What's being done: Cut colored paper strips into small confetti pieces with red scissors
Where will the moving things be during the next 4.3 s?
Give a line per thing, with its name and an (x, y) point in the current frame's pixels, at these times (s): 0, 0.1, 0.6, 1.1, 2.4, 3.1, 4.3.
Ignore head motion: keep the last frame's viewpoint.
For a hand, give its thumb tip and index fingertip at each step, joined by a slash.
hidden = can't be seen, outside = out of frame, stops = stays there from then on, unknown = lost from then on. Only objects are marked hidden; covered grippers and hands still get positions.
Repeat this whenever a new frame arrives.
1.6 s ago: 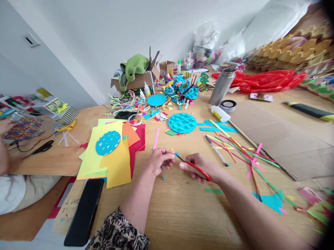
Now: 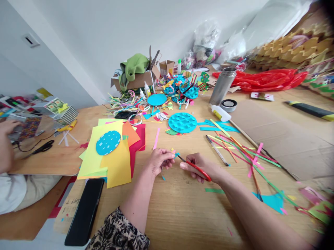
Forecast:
blue paper strip: (173, 156) (168, 160) (165, 160) (168, 158) (171, 161) (172, 161) (174, 152)
left hand: (177, 155)/(174, 158) (176, 155)/(174, 158) (176, 154)/(173, 155) (174, 148)/(173, 149) (177, 150)/(178, 152) (178, 151)/(177, 154) (176, 150)/(174, 154)
right hand: (178, 166)/(189, 170) (178, 166)/(189, 169) (177, 163)/(189, 167) (176, 159)/(184, 167) stops

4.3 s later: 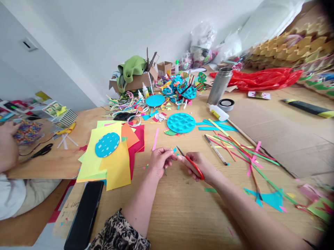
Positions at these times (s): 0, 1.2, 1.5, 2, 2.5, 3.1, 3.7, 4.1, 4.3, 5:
blue paper strip: (173, 152) (166, 163) (165, 163) (165, 163) (164, 163) (164, 163) (173, 151) stops
right hand: (174, 158)/(187, 165) (175, 164)/(186, 169) (174, 163)/(186, 169) (174, 165)/(186, 169) (175, 164)/(187, 168) (175, 160)/(185, 167) stops

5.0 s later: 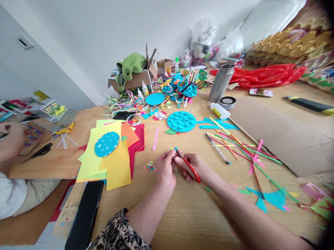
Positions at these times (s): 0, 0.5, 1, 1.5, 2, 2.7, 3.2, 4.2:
blue paper strip: (175, 150) (175, 150) (173, 161) (168, 159) (167, 157) (168, 160) stops
left hand: (176, 151)/(176, 152) (176, 150)/(176, 153) (177, 152)/(176, 154) (171, 157)/(170, 159) (169, 156)/(167, 158) (172, 160)/(169, 161) stops
right hand: (173, 159)/(183, 166) (172, 159)/(183, 165) (174, 157)/(184, 165) (175, 162)/(185, 170) (177, 169)/(186, 175) (174, 172)/(185, 175) stops

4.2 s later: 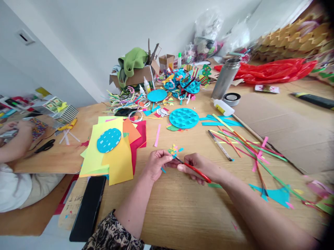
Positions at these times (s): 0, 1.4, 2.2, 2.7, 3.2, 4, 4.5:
blue paper strip: (170, 159) (171, 152) (172, 152) (171, 153) (172, 152) (172, 157) (172, 158)
left hand: (174, 157)/(172, 158) (170, 151)/(171, 153) (172, 153)/(172, 156) (172, 153)/(172, 156) (173, 153)/(172, 154) (174, 158)/(172, 159) (175, 159)/(171, 159)
right hand: (176, 169)/(188, 170) (170, 162)/(179, 169) (170, 162)/(180, 168) (169, 162)/(181, 169) (170, 160)/(182, 166) (176, 169)/(187, 172) (176, 170)/(187, 171)

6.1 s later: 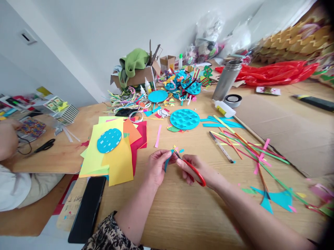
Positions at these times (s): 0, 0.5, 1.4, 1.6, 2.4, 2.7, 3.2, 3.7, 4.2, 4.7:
blue paper strip: (167, 162) (168, 164) (169, 165) (170, 165) (167, 164) (172, 155) (173, 157) stops
left hand: (172, 152)/(172, 153) (173, 154)/(173, 156) (174, 154)/(175, 157) (174, 154)/(174, 156) (173, 154)/(172, 156) (172, 155)/(171, 155) (173, 157)/(171, 158) (175, 158)/(173, 159) stops
right hand: (174, 161)/(183, 170) (171, 164)/(182, 169) (171, 163)/(183, 169) (171, 164)/(183, 169) (174, 159)/(187, 166) (176, 164)/(189, 169) (177, 167)/(188, 173) stops

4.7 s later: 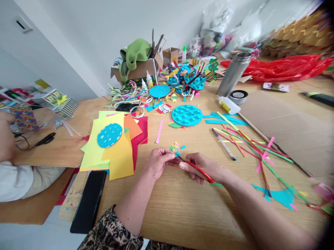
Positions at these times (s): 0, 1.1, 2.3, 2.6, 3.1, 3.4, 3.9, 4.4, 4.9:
red-handled scissors: (194, 166) (194, 161) (187, 166) (187, 166) (187, 165) (187, 165) (188, 163) (194, 165) (194, 166)
right hand: (178, 165)/(189, 170) (177, 159)/(189, 165) (172, 159)/(181, 166) (172, 159)/(181, 166) (172, 158)/(181, 166) (172, 158)/(180, 165) (173, 156)/(184, 164) (177, 165)/(189, 170) (178, 166)/(189, 172)

